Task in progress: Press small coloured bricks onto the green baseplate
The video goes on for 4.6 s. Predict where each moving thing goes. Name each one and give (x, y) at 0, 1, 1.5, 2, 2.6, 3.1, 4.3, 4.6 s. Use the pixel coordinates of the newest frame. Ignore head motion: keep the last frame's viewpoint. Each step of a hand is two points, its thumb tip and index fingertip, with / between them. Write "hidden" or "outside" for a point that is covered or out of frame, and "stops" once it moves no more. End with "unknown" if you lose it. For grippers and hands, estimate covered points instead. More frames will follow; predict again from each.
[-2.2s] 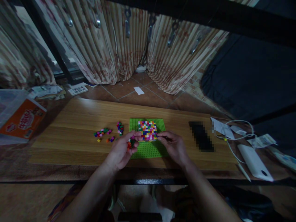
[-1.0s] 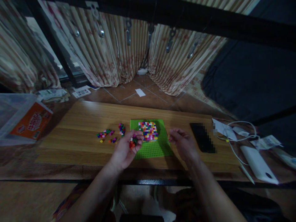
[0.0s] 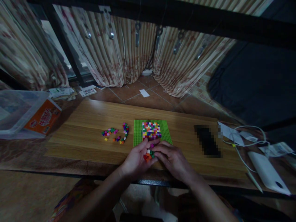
left hand: (148, 139)/(159, 141) (159, 140)/(161, 136) (158, 147)/(161, 138) (158, 148)/(160, 138) (149, 133)/(152, 131) (144, 130)/(147, 130) unknown
right hand: (155, 154)/(148, 152) (166, 134)/(166, 138) (162, 133)/(163, 136) (161, 131)/(162, 137) (165, 139)/(165, 139) (165, 138)/(163, 136) (159, 140)/(160, 139) (159, 139)/(160, 139)

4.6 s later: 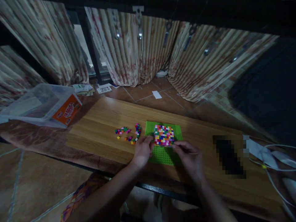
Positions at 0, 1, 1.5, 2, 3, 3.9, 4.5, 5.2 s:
handful of small coloured bricks: hidden hidden (155, 147) (155, 150) hidden hidden (163, 155) (159, 155)
left hand: (153, 138)/(152, 141) (152, 133)/(153, 135) (152, 129)/(164, 131) (155, 134)/(165, 137) (170, 150)/(173, 143) (172, 151)/(176, 143) (168, 145)/(172, 145) (163, 145)/(169, 144)
right hand: (173, 145)/(174, 145) (174, 145)/(175, 143) (170, 151)/(165, 146) (165, 150)/(160, 147) (175, 146)/(170, 140) (174, 140)/(173, 138) (173, 140)/(172, 138) (167, 154)/(162, 151)

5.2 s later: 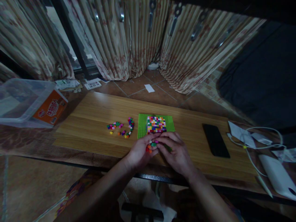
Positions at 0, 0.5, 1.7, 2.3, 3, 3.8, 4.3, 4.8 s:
left hand: (155, 135)/(160, 134) (156, 135)/(158, 135) (160, 139)/(165, 133) (148, 130)/(157, 131) (150, 134)/(155, 135) (157, 135)/(162, 134) (157, 135)/(161, 134) (145, 129)/(158, 134)
right hand: (158, 144)/(154, 142) (168, 135)/(165, 134) (162, 130)/(164, 130) (163, 138)/(161, 138) (163, 136)/(160, 135) (161, 132)/(162, 131) (161, 132)/(163, 130) (165, 133)/(163, 132)

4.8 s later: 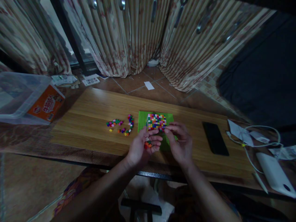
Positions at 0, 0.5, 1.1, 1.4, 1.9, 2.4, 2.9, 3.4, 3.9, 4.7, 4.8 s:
handful of small coloured bricks: (148, 143) (150, 149) (149, 149) hidden hidden hidden hidden (145, 142) (146, 146) hidden hidden
small white brick: (147, 139) (152, 138) (158, 137) (158, 137) (160, 132) (159, 132) hidden hidden hidden hidden hidden
left hand: (146, 127)/(159, 132) (150, 130)/(161, 135) (158, 137)/(158, 141) (159, 138)/(156, 143) (156, 136)/(156, 135) (159, 137)/(160, 133) (159, 138)/(161, 132) (143, 126)/(155, 130) (142, 124)/(156, 130) (153, 135)/(155, 134) (154, 136)/(155, 134)
right hand: (166, 132)/(164, 131) (151, 145)/(147, 144) (159, 140)/(158, 138) (159, 140)/(157, 136) (162, 134)/(160, 133) (162, 132)/(162, 131) (160, 128)/(166, 126) (166, 130)/(165, 128) (151, 144)/(147, 140) (161, 134)/(156, 133) (159, 134)/(155, 133)

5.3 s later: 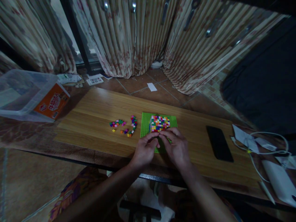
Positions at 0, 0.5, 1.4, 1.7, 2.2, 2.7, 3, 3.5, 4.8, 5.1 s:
handful of small coloured bricks: hidden hidden (148, 145) (145, 146) (143, 145) hidden hidden hidden (145, 149) (145, 151)
small orange brick: hidden hidden hidden hidden (145, 144) (160, 134) (158, 132) (159, 132) hidden hidden
left hand: (158, 139)/(161, 135) (158, 139)/(161, 134) (153, 132)/(157, 133) (143, 127)/(155, 130) (143, 125)/(155, 130) (150, 134)/(152, 135) (155, 136)/(157, 134) (156, 139)/(161, 136) (144, 127)/(157, 134) (147, 129)/(159, 137)
right hand: (161, 135)/(158, 134) (162, 133)/(164, 133) (164, 129)/(169, 126) (159, 141)/(155, 138) (148, 148)/(145, 144) (163, 135)/(161, 133) (161, 135)/(157, 132) (161, 132)/(162, 128) (148, 150)/(144, 146) (148, 150)/(145, 151)

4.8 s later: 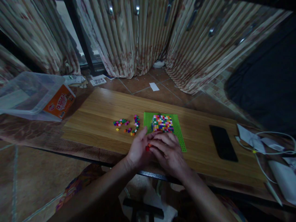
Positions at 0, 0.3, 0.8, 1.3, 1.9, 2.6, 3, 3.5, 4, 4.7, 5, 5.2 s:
small red brick: (147, 149) (148, 150) hidden hidden hidden (143, 143) (149, 138) (155, 133) stops
left hand: (147, 126)/(160, 133) (150, 128)/(162, 135) (156, 134)/(157, 135) (158, 138)/(160, 133) (157, 136)/(159, 134) (141, 124)/(149, 130) (143, 125)/(152, 130) (153, 134)/(152, 133) (156, 134)/(155, 134) (142, 127)/(143, 127) unknown
right hand: (151, 148)/(147, 144) (151, 148)/(148, 149) (162, 134)/(160, 133) (162, 132)/(161, 130) (161, 130)/(161, 130) (148, 143)/(146, 140) (148, 143)/(145, 141) (159, 133)/(158, 131) (159, 133)/(158, 131) (160, 129)/(162, 125) stops

